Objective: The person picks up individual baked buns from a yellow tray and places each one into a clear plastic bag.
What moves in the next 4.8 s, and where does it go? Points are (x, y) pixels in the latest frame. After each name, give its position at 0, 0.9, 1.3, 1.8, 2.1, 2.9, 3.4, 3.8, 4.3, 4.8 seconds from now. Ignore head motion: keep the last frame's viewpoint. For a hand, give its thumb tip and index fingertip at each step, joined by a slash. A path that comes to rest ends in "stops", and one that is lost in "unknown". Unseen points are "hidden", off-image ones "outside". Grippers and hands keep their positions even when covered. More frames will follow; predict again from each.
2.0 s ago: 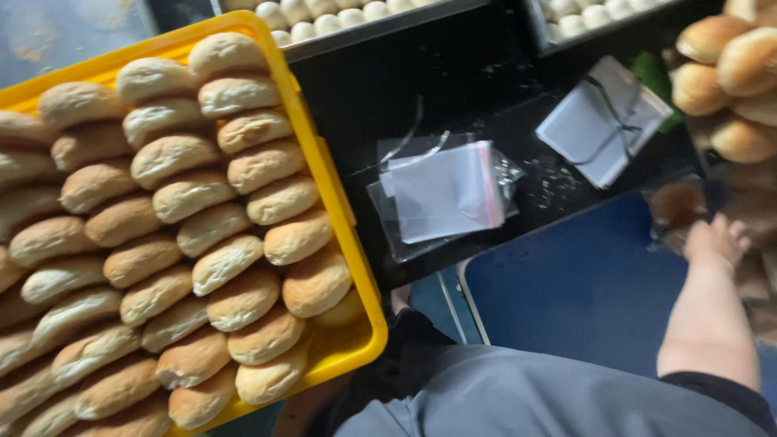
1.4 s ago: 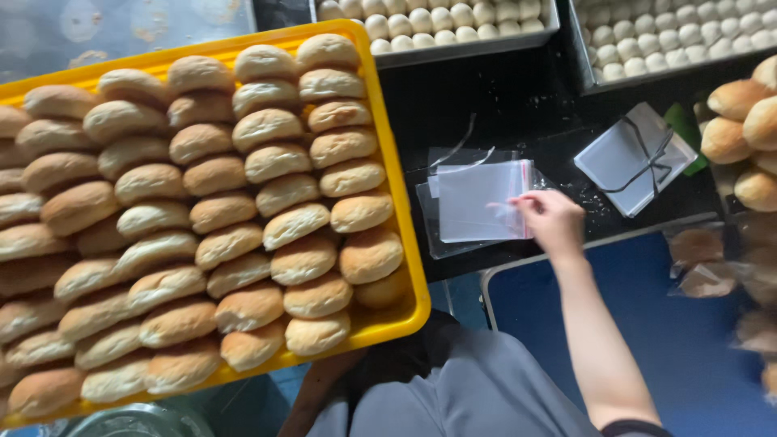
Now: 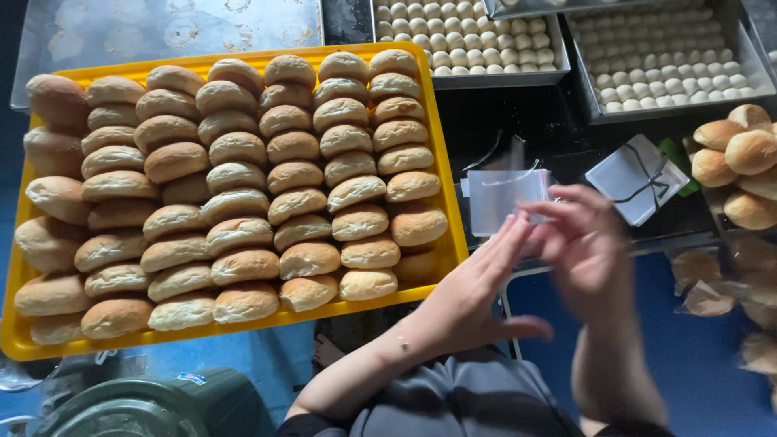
golden baked bun: (419, 225) (419, 225) (419, 225) (419, 225) (419, 225) (419, 225) (423, 225) (441, 229) (366, 292) (347, 265)
clear plastic bag: (520, 188) (388, 280) (367, 312) (368, 215) (379, 254) (360, 265) (264, 227) (265, 227) (360, 254) (349, 247)
left hand: (537, 334)/(525, 234) (364, 285)/(345, 271) (346, 329)/(334, 311) (375, 329)/(346, 253) (338, 275)/(323, 275) (273, 285)/(296, 283) (228, 288)/(232, 274) (241, 294)/(248, 278) (315, 311)/(330, 299) (315, 365)/(285, 354)
right hand: (550, 240)/(558, 203) (381, 298)/(382, 267) (363, 326)/(363, 293) (377, 271)/(360, 267) (341, 301)/(342, 283) (321, 339)/(321, 332) (430, 230)/(428, 220) (443, 239)/(444, 226) (371, 297)/(359, 262) (355, 294)/(361, 249)

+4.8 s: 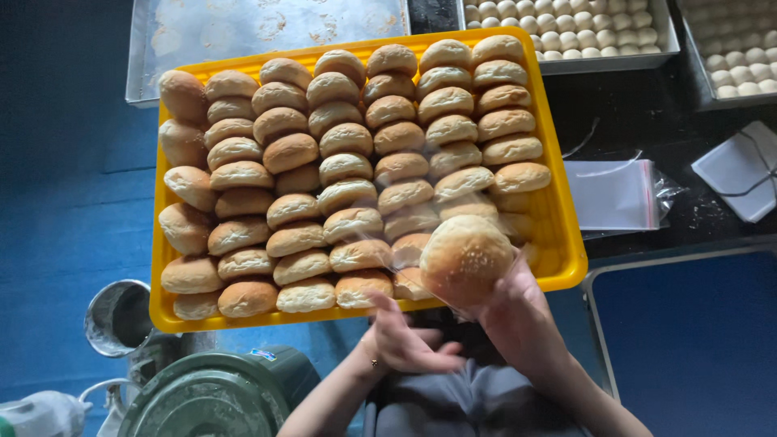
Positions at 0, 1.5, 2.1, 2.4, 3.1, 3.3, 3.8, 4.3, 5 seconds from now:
golden baked bun: (466, 259) (453, 239) (480, 246) (513, 279) (545, 296) (547, 296) (547, 309) (569, 321) (545, 257)
clear plastic bag: (455, 240) (458, 240) (483, 262) (509, 279) (543, 275) (544, 273) (544, 288) (562, 306) (539, 251)
left hand: (457, 358)/(429, 345) (457, 275)/(413, 220) (461, 243)/(431, 227) (466, 242)/(471, 249) (474, 262)/(475, 269) (492, 267)/(485, 262) (513, 276)/(504, 260) (544, 301)/(544, 265) (515, 288)/(518, 275)
right hand: (495, 290)/(490, 244) (531, 273)/(516, 260) (555, 277)/(553, 262) (584, 276)/(574, 271) (607, 258)/(628, 250) (607, 261)/(631, 255) (562, 258)/(559, 248) (560, 266)/(559, 262) (633, 147)/(635, 145)

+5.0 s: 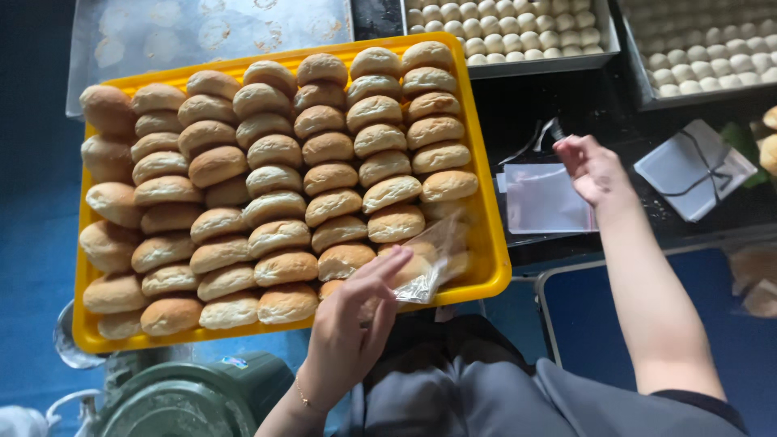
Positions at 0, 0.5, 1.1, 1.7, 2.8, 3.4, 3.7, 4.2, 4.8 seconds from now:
golden baked bun: (403, 274) (417, 300) (453, 299) (461, 303) (472, 350) (453, 337) (464, 335) (531, 323) outside
clear plastic bag: (419, 265) (430, 281) (457, 279) (463, 302) (474, 345) (458, 337) (467, 335) (533, 322) outside
thin plastic peel-off strip: (550, 131) (544, 177) (544, 177) (544, 177) (544, 177) (544, 177) (544, 177) hidden hidden
left hand: (394, 303)/(396, 290) (379, 293)/(372, 289) (398, 273)/(390, 275) (394, 297)/(405, 255) (388, 333)/(413, 351) (402, 353)/(375, 338) (405, 356)/(394, 341) (458, 313)/(468, 282) (544, 296)/(557, 284)
right hand: (569, 147)/(572, 146) (578, 189)/(596, 166) (516, 284)/(504, 268) (524, 261)/(521, 253) (560, 324)/(531, 337) (549, 375)/(515, 310) (512, 317)/(509, 315) (589, 330)/(582, 334) outside

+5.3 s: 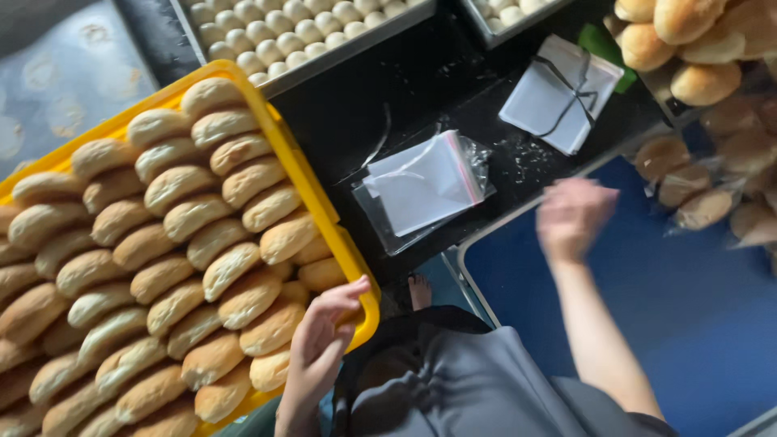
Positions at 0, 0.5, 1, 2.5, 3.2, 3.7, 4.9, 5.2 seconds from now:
golden baked bun: (288, 238) (288, 238) (288, 238) (288, 238) (288, 238) (292, 226) (215, 382) (149, 398)
clear plastic bag: (425, 183) (402, 190) (420, 138) outside outside outside outside outside
left hand: (349, 330)/(358, 316) (297, 350)/(302, 340) (357, 330)/(369, 313) outside outside outside outside outside
right hand: (569, 200)/(564, 198) (434, 194)/(430, 199) (469, 136)/(457, 139) outside (247, 391)/(246, 361) (274, 219)/(291, 210) (236, 413)/(244, 370) (189, 426)/(197, 385)

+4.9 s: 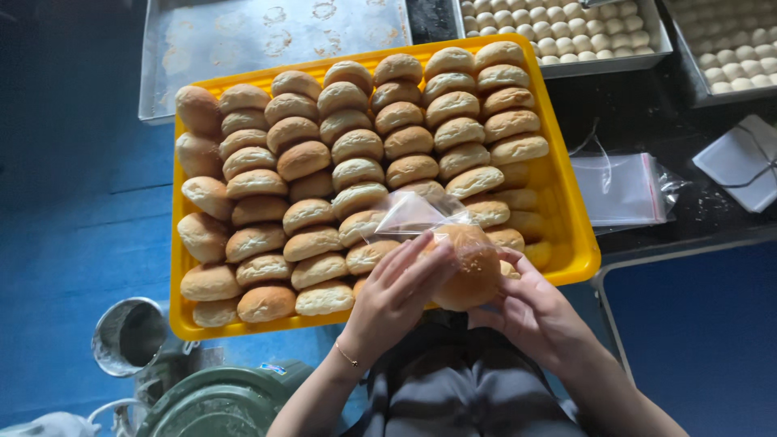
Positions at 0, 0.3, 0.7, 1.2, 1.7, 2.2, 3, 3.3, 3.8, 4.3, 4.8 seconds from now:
golden baked bun: (463, 266) (444, 244) (431, 259) (438, 233) (434, 225) (444, 231) (544, 281) (549, 278) (531, 287) (535, 293) (583, 305)
clear plastic bag: (425, 228) (422, 224) (414, 236) (434, 230) (434, 225) (445, 247) (543, 293) (552, 282) (536, 272) (540, 266) (583, 287)
left hand: (440, 285)/(459, 270) (452, 325)/(482, 331) (421, 297)/(376, 227) (476, 301)/(449, 269) (437, 263)/(423, 248) (422, 243)/(441, 233) (513, 328)/(500, 306) (537, 335)/(521, 315) (480, 289)/(474, 281) (491, 254)/(483, 261) (549, 278)/(544, 244)
right hand: (500, 288)/(497, 263) (485, 273)/(477, 252) (474, 293)/(468, 256) (466, 276)/(463, 236) (476, 275)/(485, 217) (497, 265)/(497, 261) (599, 243)/(606, 240) (607, 241)/(613, 238) (606, 243)/(603, 243) (606, 239)/(624, 217) (566, 245)/(566, 237)

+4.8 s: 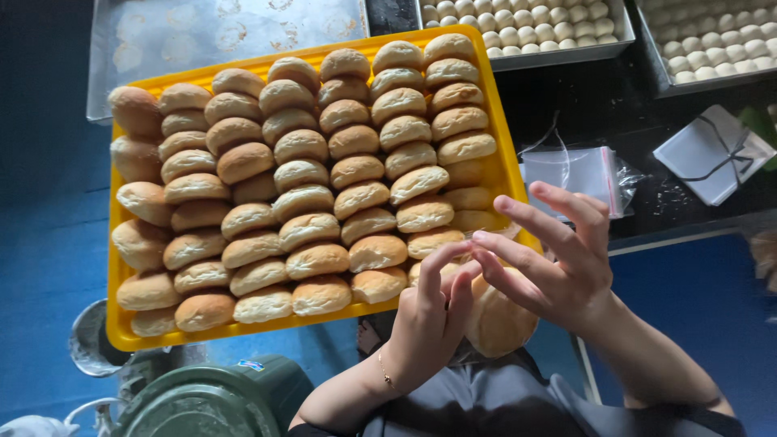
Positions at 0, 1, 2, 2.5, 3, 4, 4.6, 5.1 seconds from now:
golden baked bun: (499, 316) (474, 254) (531, 301) (455, 334) (447, 351) (667, 317) outside outside
clear plastic bag: (498, 297) (481, 231) (531, 287) (456, 326) (446, 347) (670, 318) outside outside
thin plastic peel-off strip: (500, 235) (562, 168) (572, 165) (572, 165) (572, 165) hidden hidden hidden
left hand: (467, 288)/(463, 253) (431, 275)/(424, 270) (431, 286)/(427, 283) (376, 313)/(401, 314) (348, 332)/(376, 348) (561, 349)/(576, 289) (549, 322)/(554, 303) (503, 303)/(504, 302)
right hand: (482, 254)/(481, 246) (573, 145)/(570, 145) (567, 260)/(559, 257) (531, 272)/(514, 265) (535, 291)/(515, 302) (716, 348)/(705, 345) outside (545, 218)/(554, 208)

